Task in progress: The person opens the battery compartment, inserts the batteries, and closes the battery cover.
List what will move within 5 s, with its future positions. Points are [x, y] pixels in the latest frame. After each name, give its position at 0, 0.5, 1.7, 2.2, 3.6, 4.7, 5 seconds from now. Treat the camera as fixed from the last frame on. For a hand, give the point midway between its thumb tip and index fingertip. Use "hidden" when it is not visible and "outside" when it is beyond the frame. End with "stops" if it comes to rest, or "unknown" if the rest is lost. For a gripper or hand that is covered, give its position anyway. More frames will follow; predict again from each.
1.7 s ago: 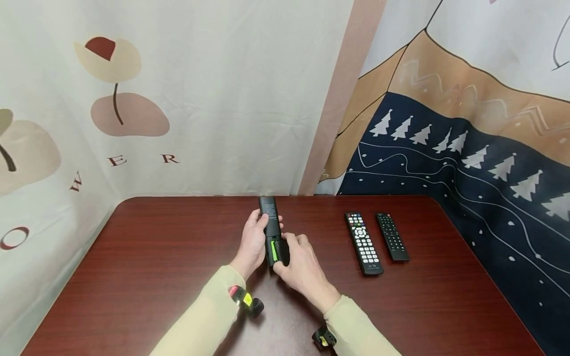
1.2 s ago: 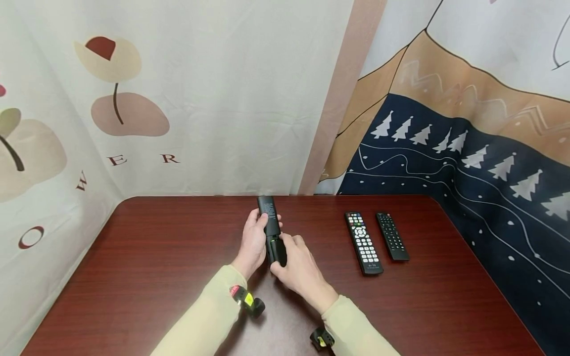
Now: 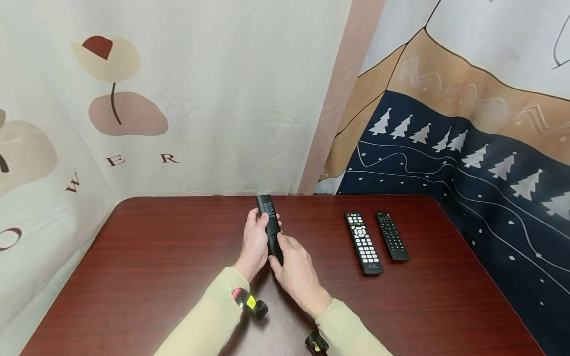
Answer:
long black remote control: [270, 228] [271, 227] [267, 228] [264, 226] [251, 230] [226, 231] [221, 232]
battery cover of long black remote: [276, 249] [278, 247] [271, 248] [268, 245] [252, 248] hidden hidden
left hand: [258, 210] [260, 208] [256, 208] [254, 206] [239, 211] [218, 213] [215, 213]
right hand: [267, 244] [268, 243] [263, 248] [261, 246] [268, 254] [289, 245] [298, 242]

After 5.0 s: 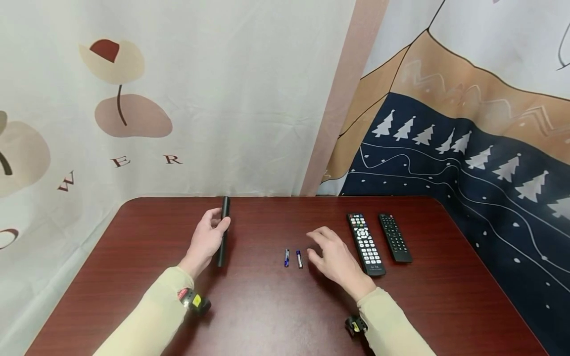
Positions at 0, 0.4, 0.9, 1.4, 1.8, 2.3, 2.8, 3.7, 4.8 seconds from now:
long black remote control: [224, 232] [217, 233] [213, 236] [208, 239] [205, 242] [202, 244] [200, 245] [198, 247] [195, 247]
left hand: [218, 214] [212, 215] [207, 219] [203, 224] [200, 227] [197, 230] [196, 231] [194, 232] [202, 228]
right hand: [300, 243] [312, 239] [327, 238] [346, 233] [362, 230] [377, 230] [388, 233] [387, 234] [383, 225]

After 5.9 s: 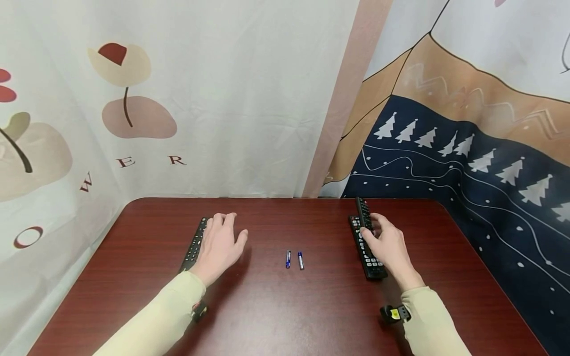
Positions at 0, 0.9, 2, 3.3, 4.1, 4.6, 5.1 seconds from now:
short black remote control: [367, 228] [341, 229] [322, 235] [311, 237] stops
battery cover of short black remote: hidden hidden [322, 250] [311, 251] [309, 250] stops
left hand: [232, 223] [254, 226] [285, 238] [308, 252] [306, 253] stops
right hand: [360, 220] [335, 224] [316, 229] [306, 230] [303, 230] stops

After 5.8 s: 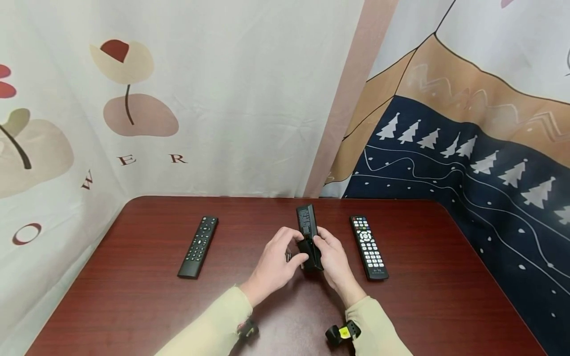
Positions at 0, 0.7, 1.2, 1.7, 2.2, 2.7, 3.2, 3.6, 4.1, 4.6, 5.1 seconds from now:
battery cover of short black remote: [304, 247] [301, 248] [295, 252] [289, 253] [282, 254] [278, 256] [274, 259] [271, 259] [270, 259] [271, 259] hidden
left hand: [298, 249] [293, 247] [286, 246] [279, 245] [274, 245] [270, 248] [267, 250] [263, 251] [263, 252] [263, 250] [273, 252]

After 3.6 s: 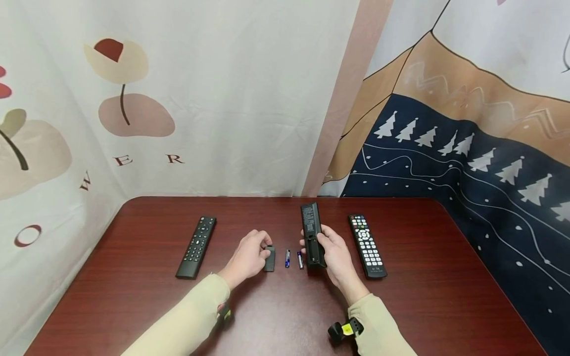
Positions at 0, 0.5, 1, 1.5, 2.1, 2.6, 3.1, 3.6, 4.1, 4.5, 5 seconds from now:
left hand: [261, 250] [261, 252] [262, 250] [272, 251] [280, 256] [282, 258] [282, 260] [284, 258] [284, 256] [285, 253] [288, 251]

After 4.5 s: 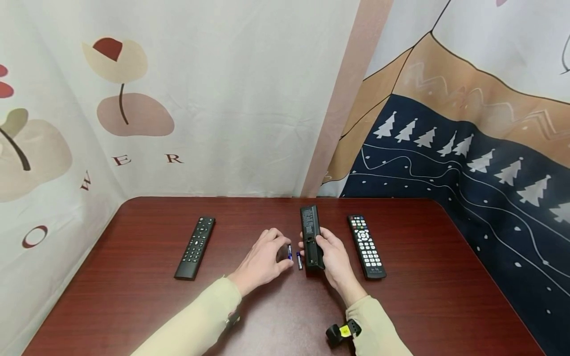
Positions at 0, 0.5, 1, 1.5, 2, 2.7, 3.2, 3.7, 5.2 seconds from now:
blue and silver battery: [289, 251] [293, 250] [296, 249] [299, 250] [304, 251] [308, 252] stops
left hand: [284, 254] [287, 252] [290, 250] [293, 250] [298, 252] [303, 253] stops

